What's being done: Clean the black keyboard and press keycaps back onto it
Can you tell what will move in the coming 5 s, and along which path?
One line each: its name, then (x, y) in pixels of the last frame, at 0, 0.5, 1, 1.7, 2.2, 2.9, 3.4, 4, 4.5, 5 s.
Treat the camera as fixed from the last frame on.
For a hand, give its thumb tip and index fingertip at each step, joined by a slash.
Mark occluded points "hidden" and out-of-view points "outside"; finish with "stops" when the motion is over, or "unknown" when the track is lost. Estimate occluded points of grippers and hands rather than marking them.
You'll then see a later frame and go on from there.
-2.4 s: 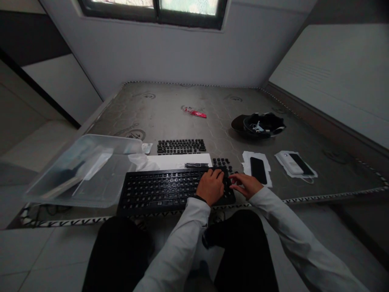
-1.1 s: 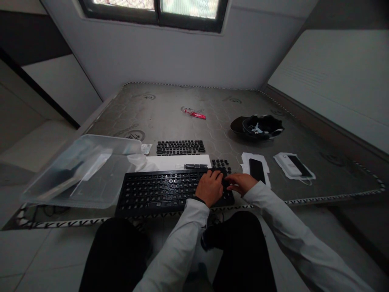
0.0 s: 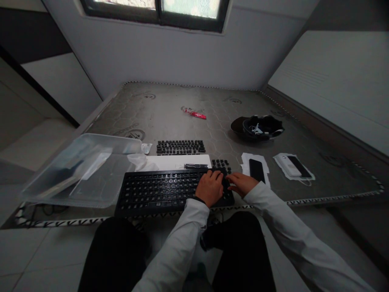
long black keycap: (237, 175) (237, 175) (237, 175) (237, 175) (237, 175) (237, 175) (237, 175) (237, 175) (241, 174) (233, 192)
right hand: (230, 187)/(225, 180) (230, 187)/(226, 180) (228, 187)/(225, 182) (227, 190)/(225, 180) (228, 183)/(228, 181) (227, 182)/(227, 181) (229, 182)/(233, 180) (241, 178)/(241, 178) (240, 175)/(242, 177) (236, 194)/(232, 195)

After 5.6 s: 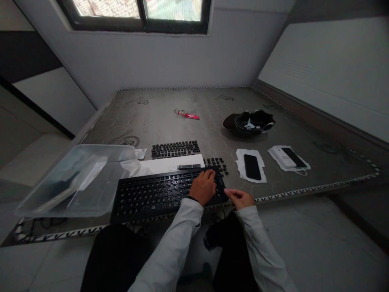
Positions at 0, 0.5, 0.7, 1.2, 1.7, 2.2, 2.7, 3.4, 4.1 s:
left hand: (213, 183)/(216, 172) (213, 183)/(216, 173) (213, 183)/(216, 173) (213, 183)/(217, 173) (221, 185)/(220, 172) (223, 187)/(221, 172) (218, 179)/(221, 173) (214, 178)/(219, 171) (213, 178)/(218, 171)
right hand: (225, 189)/(226, 191) (224, 188)/(226, 191) (224, 189)/(226, 191) (223, 189)/(228, 193) (224, 189)/(224, 187) (222, 190)/(223, 187) (223, 190)/(224, 187) (224, 190)/(224, 187) (226, 189)/(228, 184)

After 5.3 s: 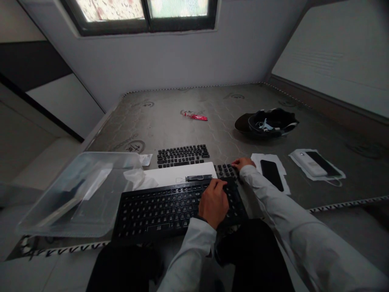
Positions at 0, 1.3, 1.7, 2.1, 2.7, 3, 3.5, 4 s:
small black keycap: (232, 165) (225, 185) (225, 185) (224, 185) (223, 186) (224, 186) (226, 186) hidden
right hand: (232, 165)/(233, 165) (227, 186)/(227, 185) (226, 186)/(227, 184) (226, 187)/(226, 185) (226, 186)/(226, 184) (226, 187)/(226, 185) (231, 184)/(232, 184) (248, 170)/(248, 171)

